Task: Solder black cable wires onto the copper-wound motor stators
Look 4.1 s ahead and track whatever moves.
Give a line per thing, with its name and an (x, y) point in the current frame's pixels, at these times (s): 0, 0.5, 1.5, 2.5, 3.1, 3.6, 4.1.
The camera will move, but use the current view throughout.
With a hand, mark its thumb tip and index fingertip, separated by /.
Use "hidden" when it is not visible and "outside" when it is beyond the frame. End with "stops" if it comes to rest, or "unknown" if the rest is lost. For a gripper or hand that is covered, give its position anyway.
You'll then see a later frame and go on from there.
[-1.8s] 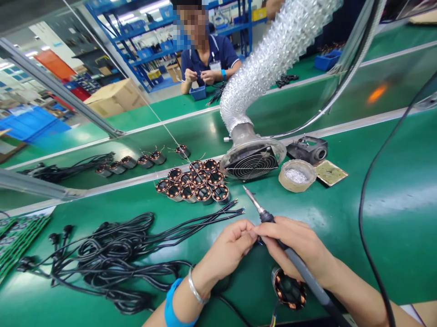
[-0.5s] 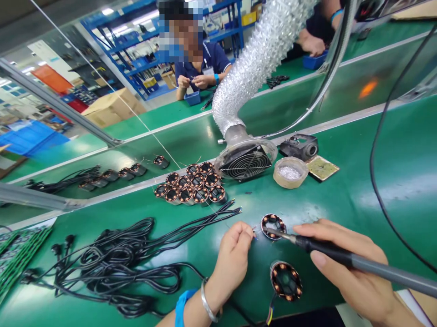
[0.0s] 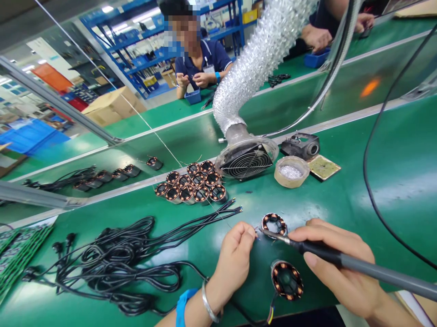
soldering iron: (338, 259) (334, 279) (284, 250) (296, 248) (297, 246) (291, 251) (348, 268)
right hand: (305, 248)/(293, 242) (305, 265)/(290, 255) (266, 235)/(250, 232) (279, 236)/(267, 233) (270, 232)/(262, 217) (270, 230)/(262, 223) (310, 251)/(294, 231)

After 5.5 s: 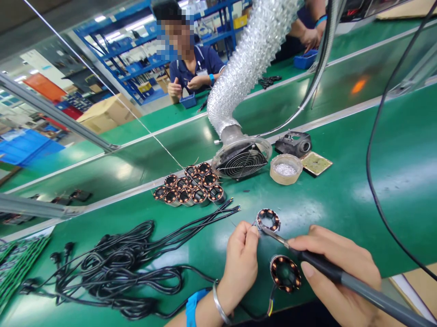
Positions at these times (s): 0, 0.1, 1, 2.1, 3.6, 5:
soldering iron: (335, 273) (334, 274) (341, 263) (286, 238) (276, 229) hidden
black power cable: (142, 285) (142, 285) (144, 283) (144, 280) (133, 289) (119, 325)
thin silver solder wire: (154, 136) (154, 136) (156, 136) (152, 133) (166, 127) (88, 186)
left hand: (258, 223)/(253, 242) (258, 223)/(253, 242) (257, 223)/(254, 242) (256, 222)/(255, 237) (251, 229)/(256, 231) outside/(140, 276)
right hand: (305, 259)/(292, 249) (303, 260)/(291, 251) (314, 250)/(300, 239) (268, 224)/(258, 223) (263, 222)/(250, 221) unknown

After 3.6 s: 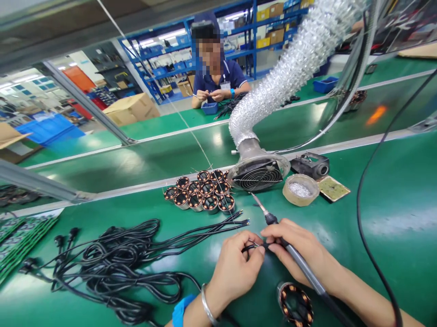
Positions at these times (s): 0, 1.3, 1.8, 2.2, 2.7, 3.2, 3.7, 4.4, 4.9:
soldering iron: (290, 252) hidden hidden hidden (196, 147) (204, 137) (218, 159) (343, 278) (307, 282)
copper-wound motor stator: (277, 243) hidden hidden hidden (198, 149) (212, 145) (190, 152) stops
copper-wound motor stator: (295, 304) hidden hidden hidden (198, 154) (208, 150) (182, 158) stops
black power cable: (140, 291) outside hidden outside (109, 158) (121, 166) stops
copper-wound motor stator: hidden hidden hidden hidden hidden hidden (176, 195) (169, 219) (274, 261)
copper-wound motor stator: hidden hidden hidden hidden hidden hidden (185, 188) (162, 204) (260, 231)
thin silver solder wire: (191, 132) (109, 176) hidden hidden hidden hidden hidden hidden (222, 163)
left hand: (260, 247)/(266, 250) outside/(139, 277) outside (41, 148)/(37, 131) (125, 178)/(119, 175) unknown

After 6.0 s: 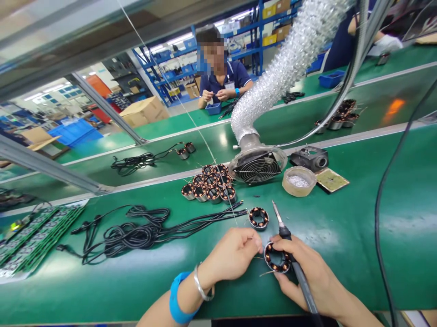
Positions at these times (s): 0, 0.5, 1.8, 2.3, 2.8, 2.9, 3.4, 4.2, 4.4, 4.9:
soldering iron: (295, 263) (293, 262) hidden hidden (298, 237) (305, 246) (292, 260) (289, 257) (277, 259) (282, 255)
copper-wound motor stator: (277, 257) (278, 256) hidden hidden (282, 253) (281, 256) (283, 262) (277, 259) (267, 253) (267, 253)
black power cable: (131, 236) (131, 236) (131, 236) (132, 238) (134, 243) (114, 265) (139, 256) stops
thin silver solder wire: (201, 136) (195, 134) (216, 165) (195, 154) (198, 149) (199, 148) (203, 141) (203, 138) (194, 134) (192, 132)
left hand: (261, 243)/(258, 255) (273, 250)/(262, 268) (236, 239)/(236, 241) (199, 206)/(197, 209) (93, 230)/(94, 240) (192, 240)/(189, 247) (243, 241)/(247, 252) (258, 244)/(257, 252) (254, 242)/(249, 249) (257, 251)/(254, 259)

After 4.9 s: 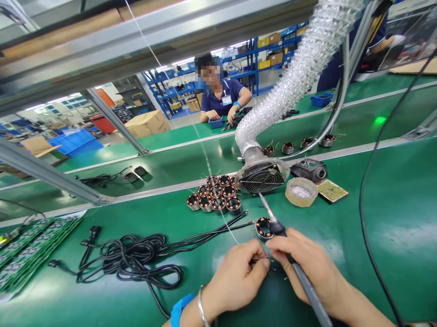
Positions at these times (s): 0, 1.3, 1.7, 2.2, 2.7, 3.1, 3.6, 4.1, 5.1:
soldering iron: (294, 263) (294, 265) (303, 260) (329, 266) (349, 271) (346, 268) (348, 264) (344, 272) (343, 284)
black power cable: (145, 271) (152, 265) (156, 264) (158, 265) (159, 264) (160, 263) stops
left hand: (267, 262)/(264, 270) (269, 259)/(261, 266) (264, 250)/(261, 256) (264, 261)/(267, 270) (264, 250)/(265, 257) stops
right hand: (279, 256)/(265, 252) (281, 260)/(262, 250) (285, 246)/(273, 238) (307, 253)/(295, 233) (319, 258)/(313, 252) (317, 255)/(309, 250) (316, 251)/(310, 249) (313, 258)/(305, 253) (324, 273)/(312, 259)

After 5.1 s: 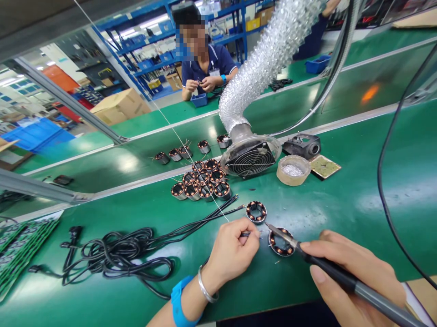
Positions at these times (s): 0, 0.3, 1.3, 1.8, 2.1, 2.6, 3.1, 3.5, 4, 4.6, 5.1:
soldering iron: (338, 273) (338, 268) (301, 254) (320, 262) (356, 274) (356, 286) (358, 302) (362, 301) (369, 279) (286, 240) (292, 255)
black power cable: (139, 266) (139, 266) (138, 268) (138, 267) (138, 269) (138, 268) (139, 268) (140, 268) (140, 267) (127, 276) (133, 273)
thin silver solder wire: (173, 129) (173, 129) (168, 129) (165, 127) (165, 128) (165, 128) (166, 128) (167, 128) (167, 129) (165, 121) (160, 125)
left hand: (253, 235)/(256, 243) (256, 233)/(256, 243) (264, 244)/(258, 250) (258, 246)/(259, 253) (260, 247)/(261, 253) (261, 247)/(260, 254) (262, 248)/(260, 255) (265, 247)/(260, 254) (266, 244)/(259, 253) (265, 257)/(260, 258) (272, 248)/(261, 260)
right hand: (317, 260)/(305, 249) (312, 252)/(302, 233) (279, 242)/(268, 237) (295, 249)/(280, 233) (324, 265)/(309, 254) (319, 272)/(307, 267) (334, 292)/(314, 277) (332, 285)/(313, 273) (331, 258)/(323, 237) (280, 251)/(267, 254) (282, 253)/(269, 258)

